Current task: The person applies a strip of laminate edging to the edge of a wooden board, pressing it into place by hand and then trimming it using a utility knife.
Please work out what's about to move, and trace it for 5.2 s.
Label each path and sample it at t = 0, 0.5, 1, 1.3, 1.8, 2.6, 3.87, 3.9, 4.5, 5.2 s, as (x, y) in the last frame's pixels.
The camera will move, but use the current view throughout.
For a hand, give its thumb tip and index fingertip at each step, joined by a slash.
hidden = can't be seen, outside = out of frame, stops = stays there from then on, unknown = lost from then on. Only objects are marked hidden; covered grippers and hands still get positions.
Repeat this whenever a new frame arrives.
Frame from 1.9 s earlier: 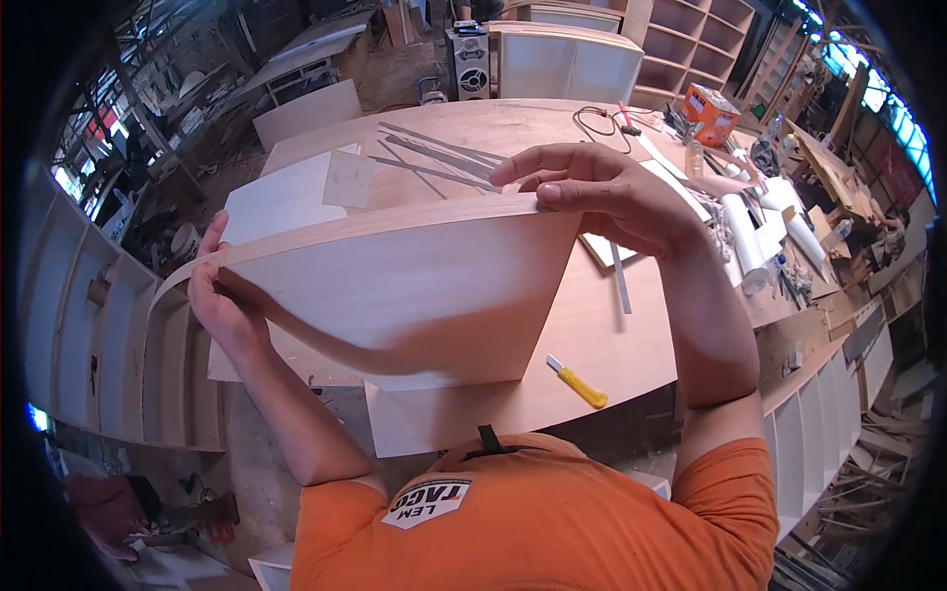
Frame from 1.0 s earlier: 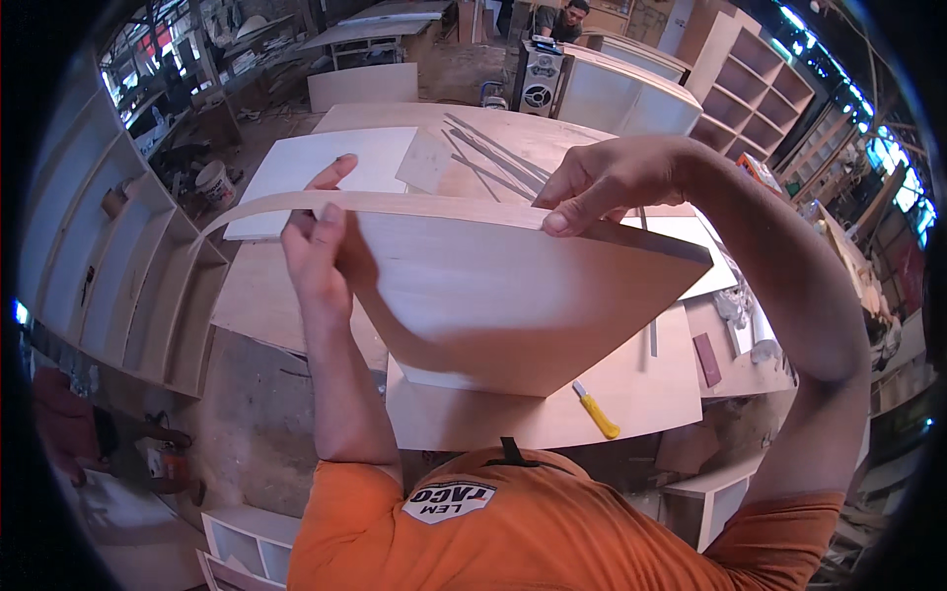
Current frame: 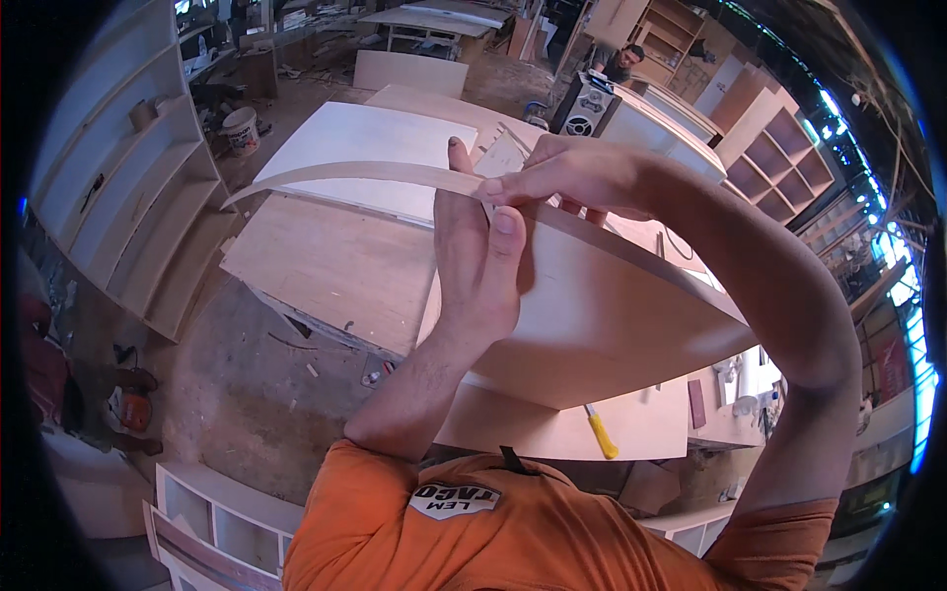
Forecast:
wooden board: (577, 313) (572, 309) (522, 322) (644, 337) (533, 263) (479, 310) (633, 341) (635, 347) (657, 339) (669, 319)
yellow utility knife: (601, 431) (601, 431) (601, 431) (601, 431) (601, 431) (601, 431) (591, 423) (589, 421) (553, 388) (546, 382)
wood-grain laminate edging strip: (407, 173) (448, 160) (519, 216) (604, 181) (756, 116) (670, 301) (703, 361) (704, 362) (711, 342) (714, 325)
left hand: (496, 216)/(472, 156) (421, 208)/(430, 162) (395, 349)/(394, 340) (420, 362)/(420, 362) (284, 293)/(291, 275) (461, 325)/(298, 218) (631, 293)/(656, 210) (641, 293)/(665, 212) (651, 330)/(670, 240) (656, 324)/(679, 235)
right hand: (487, 186)/(527, 222) (589, 264)/(610, 228) (580, 291)/(595, 255) (649, 272)/(664, 242) (713, 312)/(719, 300) (541, 341)/(518, 342) (572, 414)/(577, 412) (570, 411)/(574, 411) (535, 389)/(539, 387) (533, 390)/(534, 390)

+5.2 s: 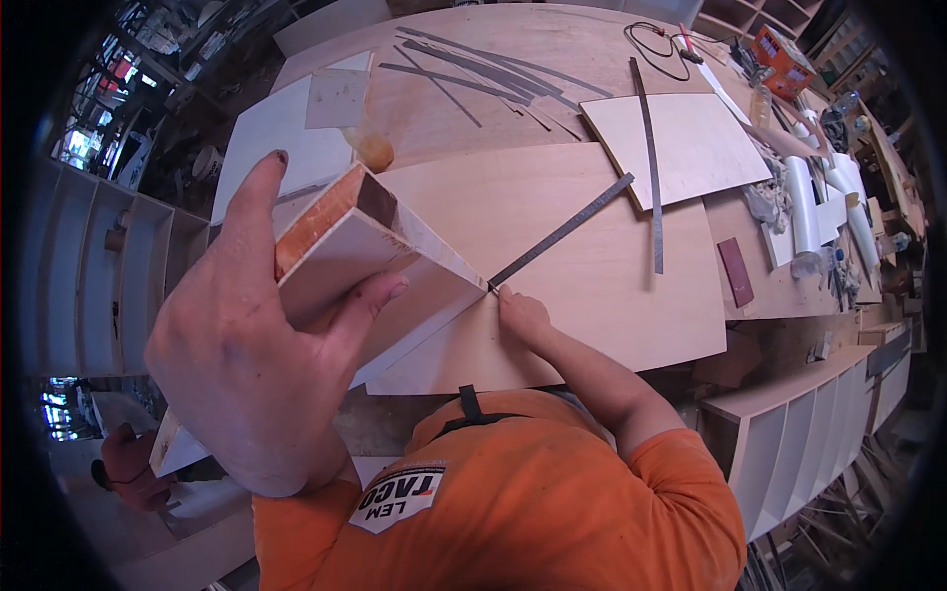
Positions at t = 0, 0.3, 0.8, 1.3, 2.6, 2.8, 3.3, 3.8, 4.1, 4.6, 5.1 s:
wooden board: (370, 288) (377, 286) (377, 290) (384, 290) (277, 340) (278, 343) (313, 337) (252, 355) (231, 374) (243, 360) (250, 360)
yellow utility knife: (502, 298) (503, 297) (500, 300) (510, 308) (564, 328) stops
wood-grain laminate edging strip: (561, 230) (566, 230) (566, 228) (575, 239) (559, 216) (562, 188) (523, 105) hidden (140, 270) (184, 280) (198, 289)
left hand: (381, 290)/(282, 158) (381, 291)/(282, 168) (377, 295)/(277, 176) (359, 271)/(275, 160) (234, 284)/(147, 214) (258, 274)/(163, 200) (354, 218)/(277, 109) (212, 330)/(147, 264) (185, 385)/(134, 342) (166, 387)/(135, 349) (155, 402)/(132, 366)
right hand: (507, 303)/(510, 301) (507, 302)/(510, 300) (507, 305)/(510, 304) (519, 313)/(521, 311) (484, 271)/(484, 278) (489, 270)/(490, 278) (534, 236)/(521, 223) outside/(415, 1) (257, 51)/(303, 26) (370, 61)/(407, 36) (454, 75)/(421, 21)

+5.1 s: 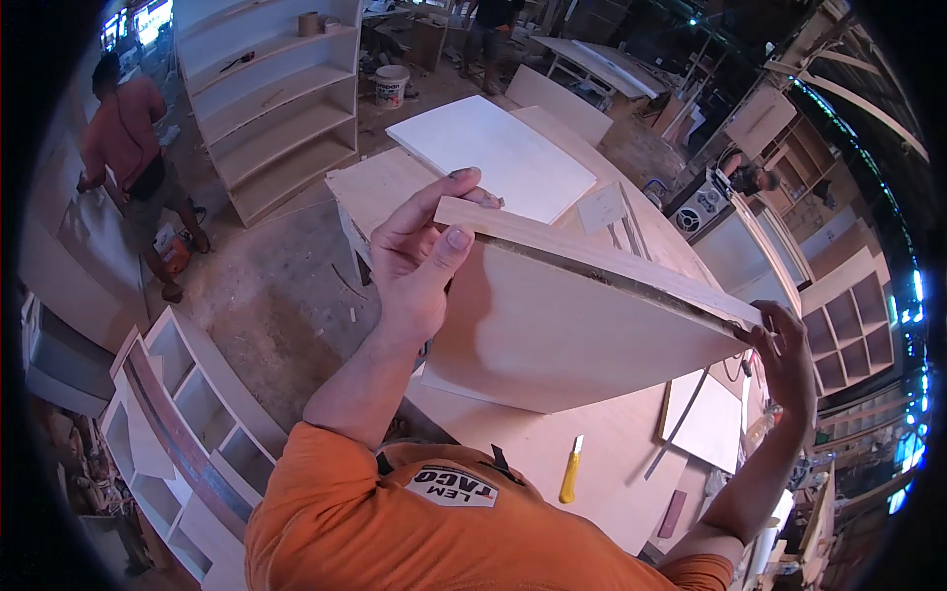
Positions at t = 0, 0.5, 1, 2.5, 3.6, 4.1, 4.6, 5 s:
wooden board: (562, 325) (558, 331) (558, 326) (562, 319) (530, 312) (524, 306) (526, 303) (522, 296)
wood-grain laminate edging strip: (607, 259) (585, 268) (619, 165) (632, 204) (562, 250) (554, 248) stops
left hand: (467, 232)/(466, 173) (489, 246)/(490, 184) (517, 273)/(470, 148) (475, 244)/(437, 156) (503, 249)/(462, 164) (507, 255)/(467, 170) (498, 247)/(451, 156) (492, 241)/(464, 145)
right hand: (749, 336)/(758, 307) (676, 324)/(671, 241) (613, 236)/(614, 214) (651, 216)/(650, 204) (605, 271)/(603, 256) (608, 272)/(603, 256) (599, 271)/(598, 261) (595, 279)/(589, 259)

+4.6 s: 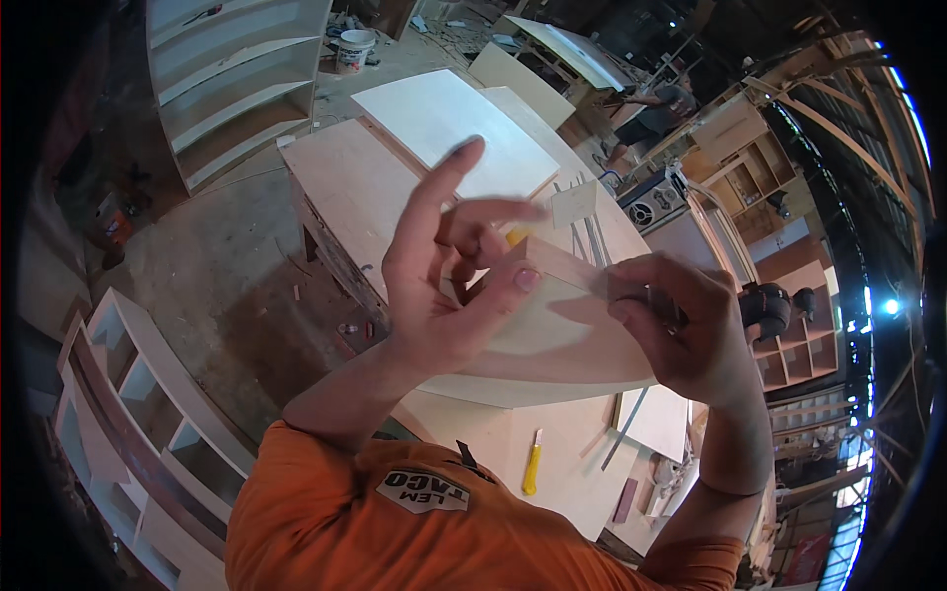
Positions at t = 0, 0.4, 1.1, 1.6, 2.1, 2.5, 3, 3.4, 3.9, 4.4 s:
wooden board: (562, 340) (564, 335) (584, 353) (599, 358) (620, 361) (623, 361) (641, 369) (621, 365) (654, 384) (626, 345)
wood-grain laminate edging strip: (589, 276) (594, 278) (614, 303) (624, 306) (642, 312) (643, 311) (655, 321) (644, 312) (674, 329) (681, 282)
left hand: (530, 271)/(485, 154) (532, 268)/(513, 146) (518, 273)/(471, 137) (501, 268)/(455, 136) (482, 253)/(429, 128) (447, 245)/(421, 138) (444, 246)/(401, 116) (462, 243)/(417, 116) (521, 277)/(530, 124) (668, 298)/(634, 261)
right hand: (627, 302)/(628, 293) (621, 310)/(617, 288) (672, 345)/(671, 316) (688, 349)/(687, 323) (708, 356)/(711, 332) (705, 356)/(708, 341) (716, 365)/(717, 354) (712, 363)/(712, 346) (711, 366)/(710, 346) (632, 402)/(642, 396)

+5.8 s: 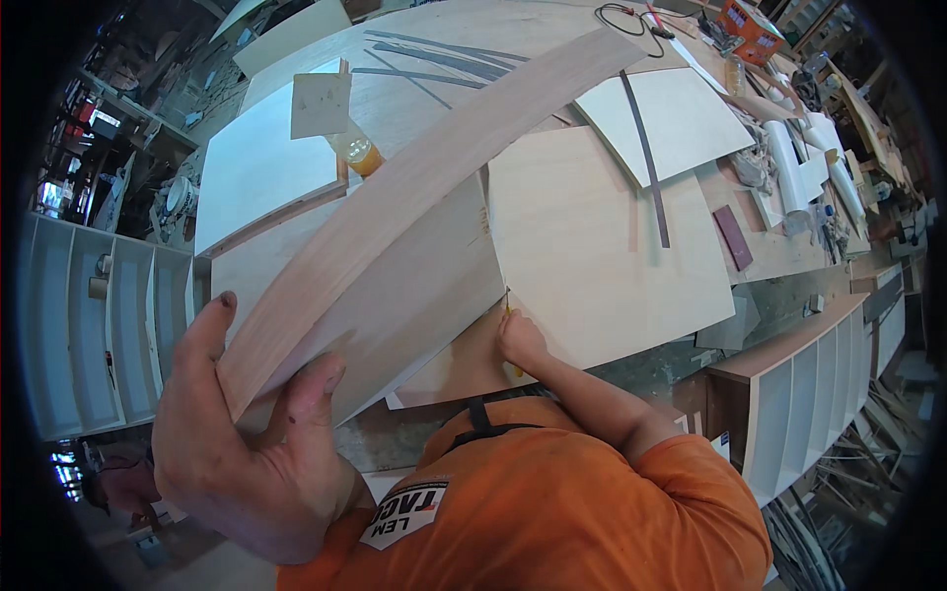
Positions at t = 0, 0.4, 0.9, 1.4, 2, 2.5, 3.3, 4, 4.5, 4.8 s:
wooden board: (400, 288) (404, 288) (405, 299) (398, 312) (351, 332) (328, 384) (307, 434) (365, 407) (376, 393) (372, 378)
yellow utility knife: (506, 318) (505, 325) (508, 315) (503, 326) (584, 273) (592, 302) stops
wood-grain laminate edging strip: (414, 177) (409, 166) (408, 180) (400, 182) (308, 158) (279, 237) (274, 339) (368, 287) (366, 240) (363, 230)
left hand: (346, 355)/(219, 303) (337, 352)/(214, 307) (346, 355)/(224, 311) (346, 354)/(227, 318) (250, 311)/(183, 278) (220, 412)/(166, 382) (274, 418)/(181, 398) (298, 425)/(199, 378) (275, 415)/(188, 366) (280, 401)/(194, 353)
right hand: (505, 317)/(514, 324) (502, 331)/(511, 338) (507, 313)/(515, 320) (500, 327)/(508, 335) (558, 293)/(574, 260) (512, 290)/(506, 294) (519, 287)/(513, 295) (525, 300)/(518, 299) (528, 307)/(521, 305) (582, 295)/(578, 288)

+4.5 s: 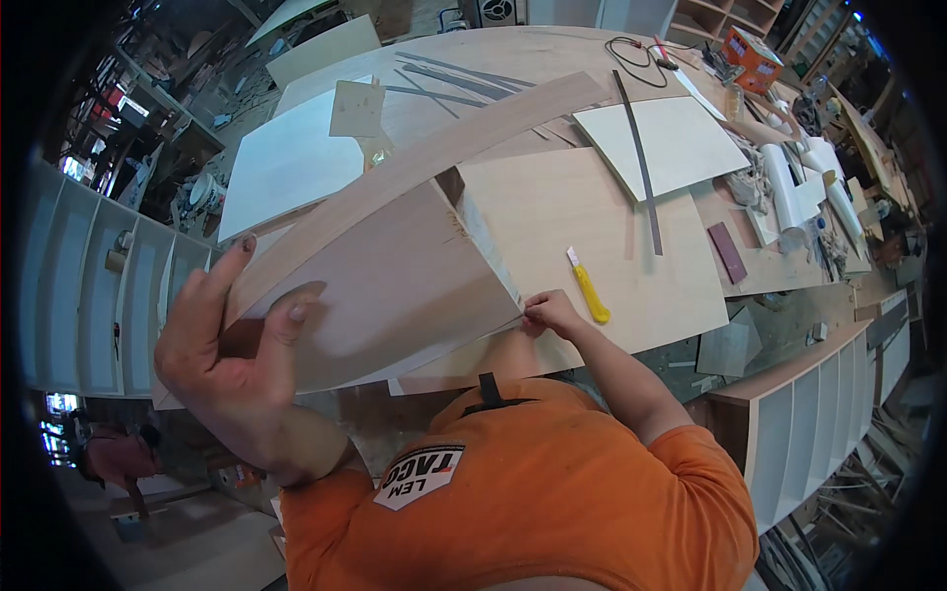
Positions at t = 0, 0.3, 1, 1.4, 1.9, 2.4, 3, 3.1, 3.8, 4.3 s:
wooden board: (388, 288) (386, 277) (430, 282) (355, 317) (394, 300) (402, 362) (395, 141) (381, 144) (317, 153) (351, 154)
wood-grain laminate edging strip: (400, 170) (398, 165) (413, 236) (347, 257) (392, 237) (420, 432) (402, 347) (393, 356) (337, 378) (428, 317)
left hand: (301, 299)/(245, 240) (308, 289)/(252, 233) (325, 331)/(253, 252) (206, 389)/(161, 344) (185, 394)/(172, 341) (192, 466)/(184, 378) (223, 355)/(215, 291) (222, 378)/(210, 306) (233, 400)/(213, 356) (331, 339)/(337, 316)
right hand: (528, 311)/(522, 309) (579, 301)/(576, 295) (537, 304)/(535, 240) (523, 282)/(519, 255) (539, 262)/(538, 280) (538, 246)/(535, 253) outside outside outside (497, 20)/(496, 18)

